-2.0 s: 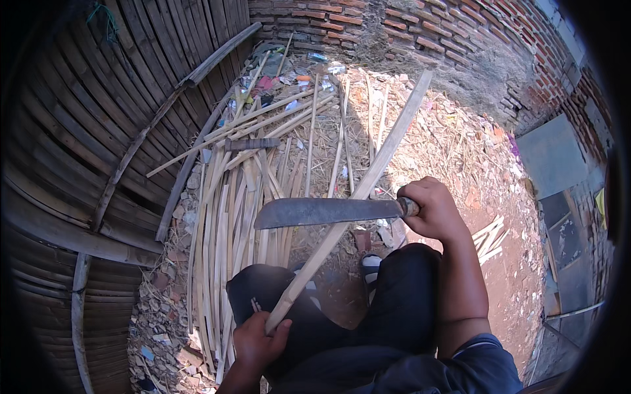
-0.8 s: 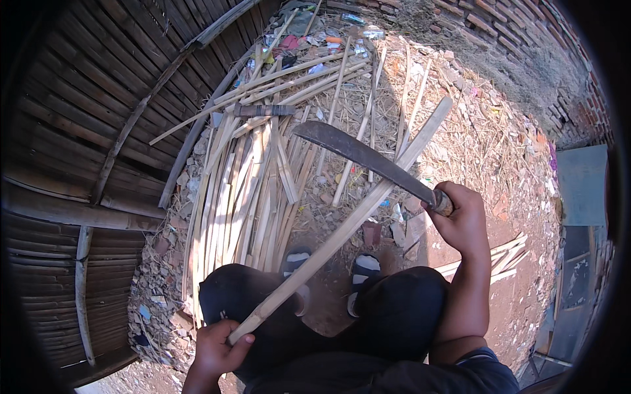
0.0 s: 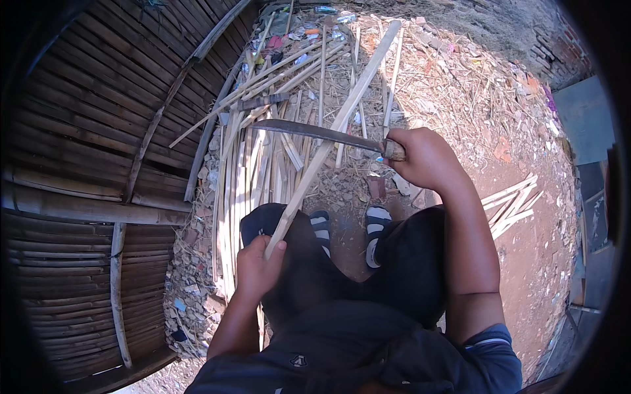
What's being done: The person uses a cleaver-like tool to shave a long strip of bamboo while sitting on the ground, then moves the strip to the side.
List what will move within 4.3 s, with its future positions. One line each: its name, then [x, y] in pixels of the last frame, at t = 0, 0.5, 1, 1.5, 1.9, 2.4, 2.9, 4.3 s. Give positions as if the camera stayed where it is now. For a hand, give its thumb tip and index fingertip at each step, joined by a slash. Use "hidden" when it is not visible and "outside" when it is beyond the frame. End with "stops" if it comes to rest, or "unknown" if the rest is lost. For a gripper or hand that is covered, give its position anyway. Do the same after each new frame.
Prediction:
machete with wooden handle: [333, 136] [310, 138] [323, 116] [343, 87] [354, 74] [335, 101] [312, 134] [304, 156]
long bamboo strip: [330, 138] [315, 133] [323, 137] [323, 129] [321, 134] [320, 135] [317, 150] [318, 141]
left hand: [282, 244]/[275, 244] [277, 246]/[267, 247] [276, 246]/[266, 247] [273, 247]/[266, 248] [272, 246]/[265, 247] [271, 247]/[265, 249] [257, 264]/[248, 265] [266, 268]/[257, 271]
right hand: [391, 170]/[392, 155] [373, 166]/[369, 150] [385, 147]/[383, 137] [388, 134]/[394, 124] [388, 125]/[396, 116] [384, 134]/[386, 123] [379, 145]/[379, 132] [376, 152]/[376, 139]

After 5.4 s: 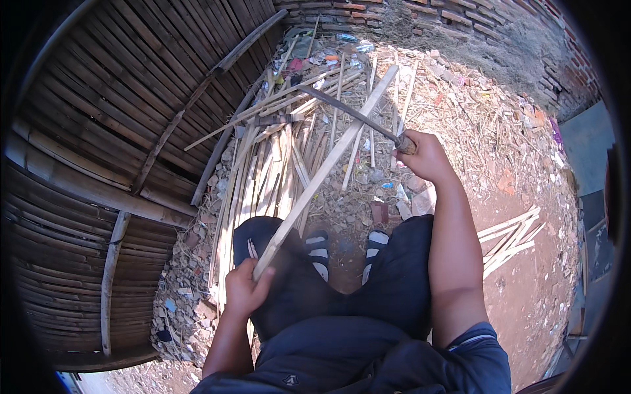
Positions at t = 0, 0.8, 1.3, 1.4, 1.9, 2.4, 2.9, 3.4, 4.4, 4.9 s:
machete with wooden handle: [357, 114] [358, 123] [352, 132] [336, 169] [316, 192] [326, 169] [346, 135] [373, 108] [369, 110] [349, 131]
right hand: [392, 157]/[397, 147] [393, 164]/[397, 154] [393, 170]/[397, 158] [390, 179]/[393, 166] [375, 183]/[379, 172] [379, 184]/[381, 168] [390, 170]/[393, 157] [398, 156]/[404, 146] [395, 157]/[403, 148] [385, 165]/[391, 153]

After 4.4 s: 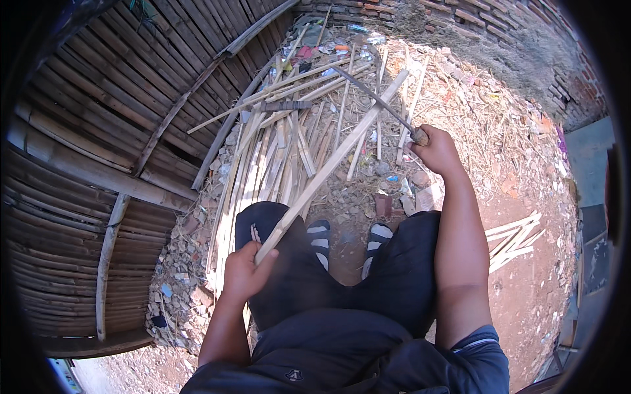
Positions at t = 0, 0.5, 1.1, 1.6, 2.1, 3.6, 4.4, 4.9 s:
machete with wooden handle: [382, 101] [360, 121] [364, 117] [315, 186] [324, 166] [362, 111] [342, 128] [359, 111]
right hand: [405, 150]/[414, 142] [395, 158]/[401, 146] [399, 156]/[403, 144] [376, 190]/[374, 173] [377, 186]/[379, 170] [398, 155]/[402, 142] [388, 165]/[390, 152] [396, 150]/[401, 139]

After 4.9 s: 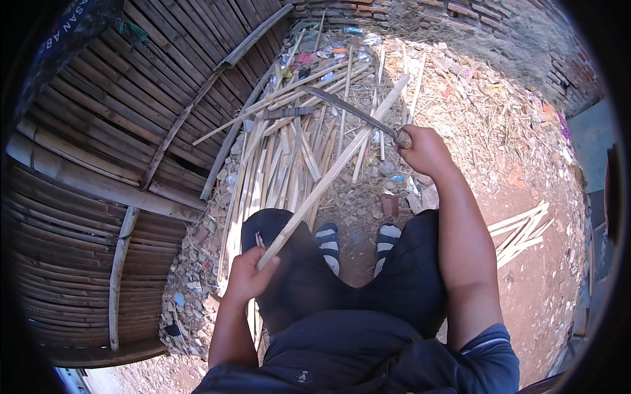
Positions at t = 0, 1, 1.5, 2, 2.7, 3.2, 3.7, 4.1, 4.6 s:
machete with wooden handle: [359, 113] [372, 103] [331, 142] [321, 184] [358, 115] [365, 107] [352, 127] [319, 193] [331, 171]
long bamboo strip: [335, 168] [322, 169] [320, 169] [328, 172] [323, 166] [326, 163] [324, 163] [327, 165] [328, 160]
right hand: [398, 149]/[403, 138] [402, 147]/[408, 135] [380, 167]/[381, 152] [377, 186]/[374, 170] [400, 150]/[402, 141] [397, 149]/[402, 138] [398, 157]/[400, 145] [375, 188]/[373, 175] [389, 174]/[390, 159]

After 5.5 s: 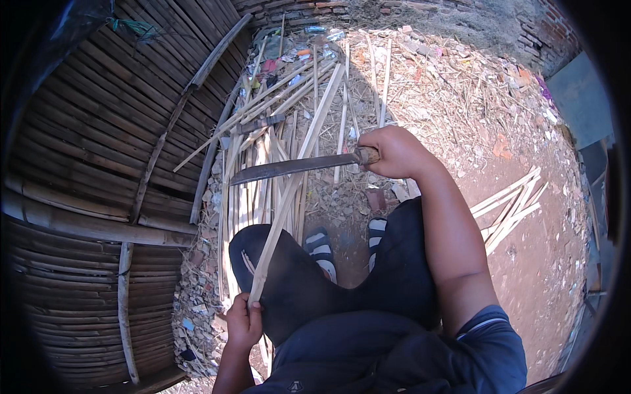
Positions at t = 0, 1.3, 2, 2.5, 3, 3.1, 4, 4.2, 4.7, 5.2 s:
machete with wooden handle: [304, 164] [318, 126] [279, 177] [277, 200] [279, 195] [277, 232] [287, 170] [275, 225] [283, 216] [280, 224]
long bamboo strip: [294, 181] [279, 198] [291, 159] [284, 168] [297, 165] [299, 165] [289, 158] [293, 160] [296, 161] [303, 160]
left hand: [256, 302]/[253, 299] [256, 311]/[251, 313] [277, 288]/[266, 288] [283, 270]/[270, 274] [288, 267]/[273, 272] stops
right hand: [366, 168]/[363, 153] [371, 149]/[369, 135] [347, 175]/[341, 162] [341, 190]/[337, 179] [342, 191]/[336, 179] [336, 205]/[331, 192] [350, 179]/[349, 166] [336, 202]/[332, 190] [348, 199]/[339, 186] [340, 205]/[336, 191]

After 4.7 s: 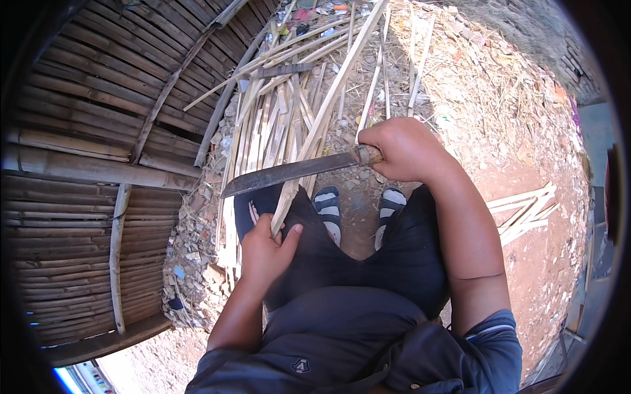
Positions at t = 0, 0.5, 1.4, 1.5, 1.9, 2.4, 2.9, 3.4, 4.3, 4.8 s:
machete with wooden handle: [301, 168] [296, 178] [350, 80] [367, 59] [308, 156] [312, 142] [358, 70] [360, 66] [321, 129] [370, 56]
long bamboo strip: [324, 111] [331, 111] [327, 106] [334, 104] [320, 104] [321, 99] [333, 103] [330, 103] [324, 101] [336, 103]
right hand: [376, 163]/[369, 146] [365, 168]/[364, 151] [401, 120]/[406, 107] [411, 110]/[416, 97] [378, 154]/[379, 138] [384, 150]/[379, 132] [405, 115]/[415, 104] [404, 114]/[408, 99] [387, 144]/[388, 127] [408, 108]/[417, 97]

